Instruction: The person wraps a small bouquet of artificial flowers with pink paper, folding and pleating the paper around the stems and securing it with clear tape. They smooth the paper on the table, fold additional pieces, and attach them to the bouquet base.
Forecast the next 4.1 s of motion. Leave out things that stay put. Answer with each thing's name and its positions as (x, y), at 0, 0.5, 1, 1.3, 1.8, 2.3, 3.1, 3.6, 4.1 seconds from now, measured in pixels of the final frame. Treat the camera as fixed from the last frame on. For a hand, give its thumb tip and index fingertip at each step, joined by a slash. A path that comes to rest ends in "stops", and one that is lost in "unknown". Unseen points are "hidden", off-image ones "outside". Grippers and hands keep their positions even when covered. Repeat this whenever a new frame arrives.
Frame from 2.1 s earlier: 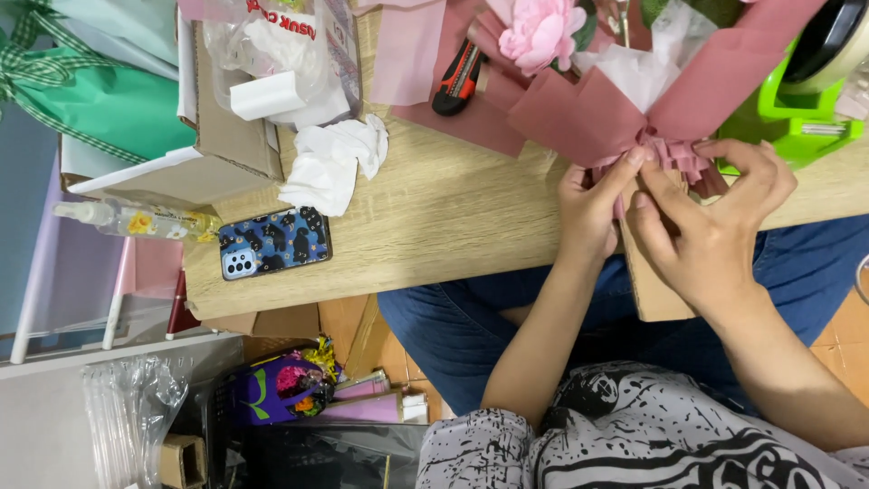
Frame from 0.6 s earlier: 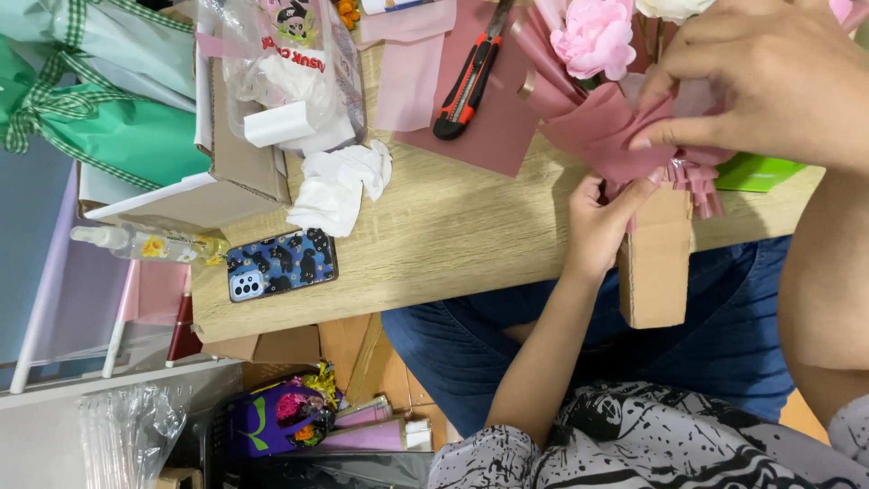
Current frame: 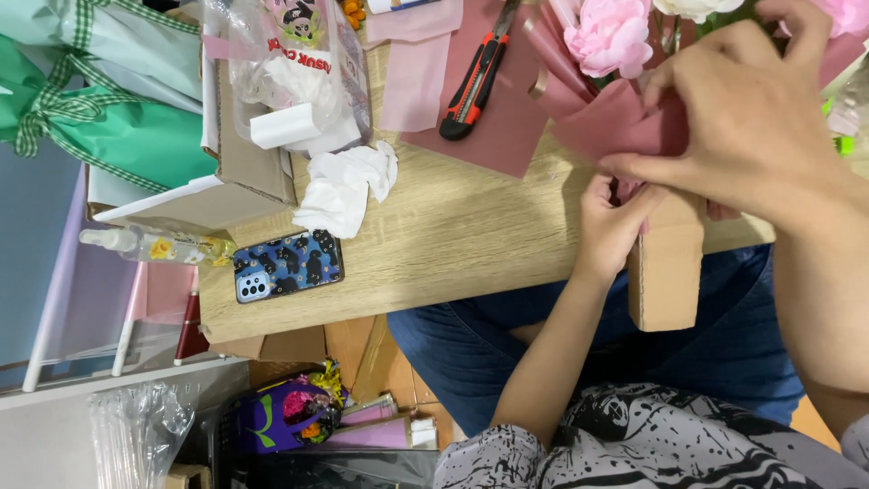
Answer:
artificial flower bouquet in pink paper with cardboard base: (649, 136) (654, 134) (621, 131) (619, 131) (627, 131) (640, 133) (655, 132) stops
left hand: (665, 184)/(640, 190) (642, 174)/(631, 165) (633, 169)/(619, 150) (632, 170)/(620, 151) (633, 171)/(621, 153) (650, 175)/(642, 161) (652, 177)/(635, 151) (646, 171)/(637, 154) (645, 171)/(633, 151)
right hand: (607, 170)/(667, 102) (709, 180)/(716, 182) (643, 177)/(646, 174) (640, 179)/(642, 178) (644, 178)/(648, 171) (663, 182)/(664, 172) (820, 107)/(812, 122) (850, 186)/(851, 212) (787, 194)/(780, 216)

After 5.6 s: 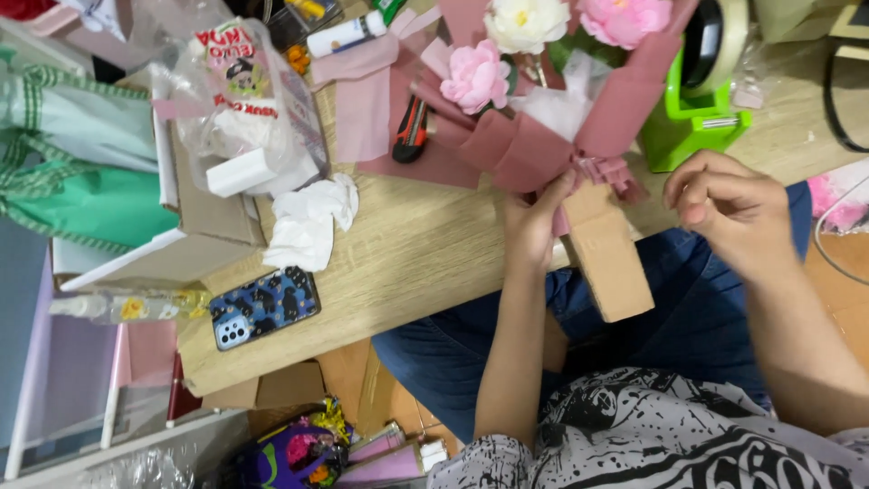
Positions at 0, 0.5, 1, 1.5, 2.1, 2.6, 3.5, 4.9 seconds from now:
left hand: (573, 175)/(560, 154) (575, 178)/(567, 160) (570, 178)/(565, 165) (571, 177)/(567, 157) (573, 178)/(567, 163) (576, 185)/(553, 158) (582, 194)/(577, 173) (554, 178)/(536, 171)
right hand: (672, 206)/(685, 223) (570, 206)/(618, 200) (557, 223)/(601, 196) (595, 200)/(591, 183) (581, 172)/(587, 166) (589, 164)/(600, 167) (584, 165)/(600, 171) (589, 151)/(608, 164)

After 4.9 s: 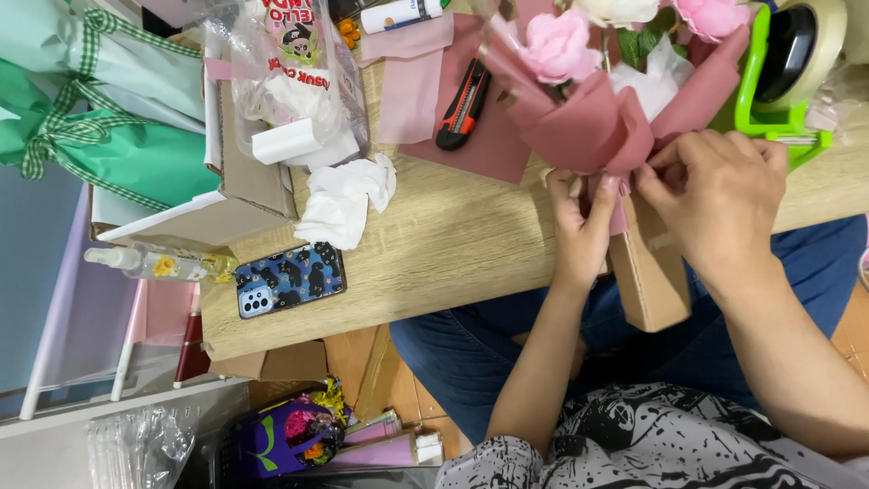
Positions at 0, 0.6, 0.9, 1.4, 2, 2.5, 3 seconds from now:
artificial flower bouquet in pink paper with cardboard base: (635, 122) (598, 129) (601, 131) (600, 129) (602, 128) (599, 136) (590, 126)
left hand: (609, 182)/(589, 173) (578, 182)/(561, 170) (593, 166)/(582, 169) (579, 164)/(578, 176) (582, 166)/(579, 178) (578, 165)/(573, 180) (576, 176)/(568, 167)
right hand: (647, 158)/(666, 173) (610, 151)/(626, 157) (612, 152)/(630, 157) (612, 149)/(628, 157) (608, 145)/(641, 165) (622, 162)/(630, 164) (605, 201)/(602, 189)

